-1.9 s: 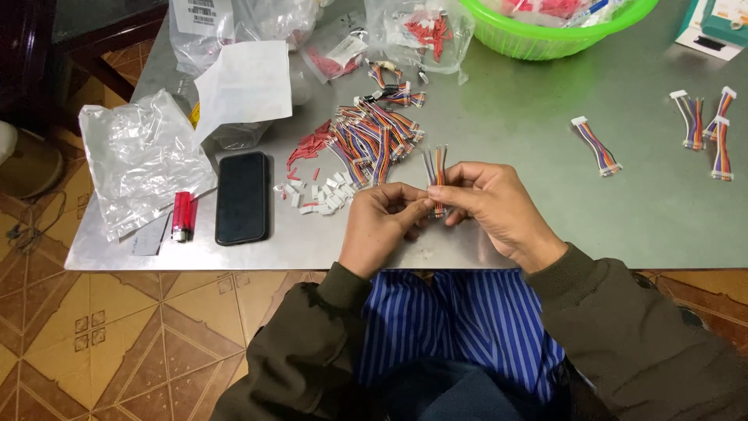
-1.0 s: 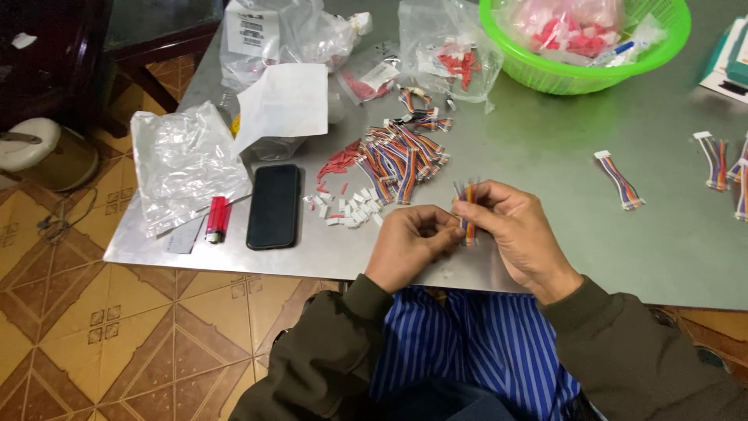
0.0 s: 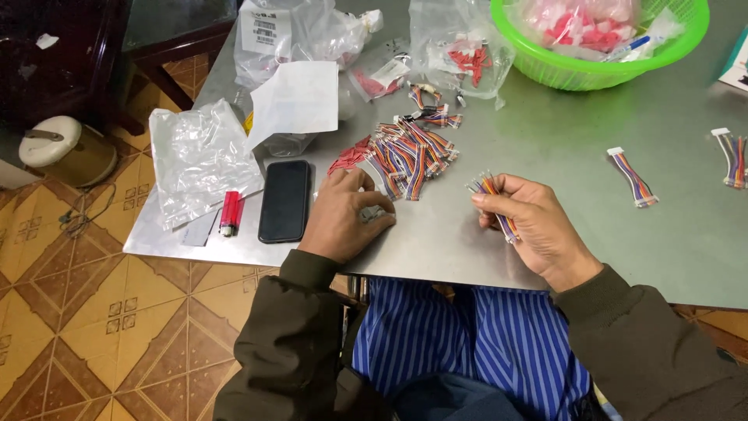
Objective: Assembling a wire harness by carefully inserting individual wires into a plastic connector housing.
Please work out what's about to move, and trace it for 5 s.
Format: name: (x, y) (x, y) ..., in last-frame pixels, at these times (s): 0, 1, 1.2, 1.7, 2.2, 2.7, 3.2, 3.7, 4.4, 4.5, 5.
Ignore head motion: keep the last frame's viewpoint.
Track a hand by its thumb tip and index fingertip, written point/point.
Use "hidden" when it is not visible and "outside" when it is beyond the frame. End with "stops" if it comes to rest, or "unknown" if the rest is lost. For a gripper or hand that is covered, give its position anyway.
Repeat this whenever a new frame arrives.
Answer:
multicolored wire bundle: (497, 207) (483, 196) (483, 193) (486, 195) (491, 196) (486, 199) (490, 196) (489, 197) (491, 196) (493, 194) (496, 188)
left hand: (390, 219)/(389, 212) (456, 202)/(452, 188) (455, 200)/(451, 187) (453, 199)/(452, 183) (458, 198)/(459, 193) (458, 198)/(458, 198) (454, 196)/(456, 202) (455, 196)/(454, 200) (453, 194)/(453, 196) (455, 196)/(454, 195) (449, 197)/(451, 182)

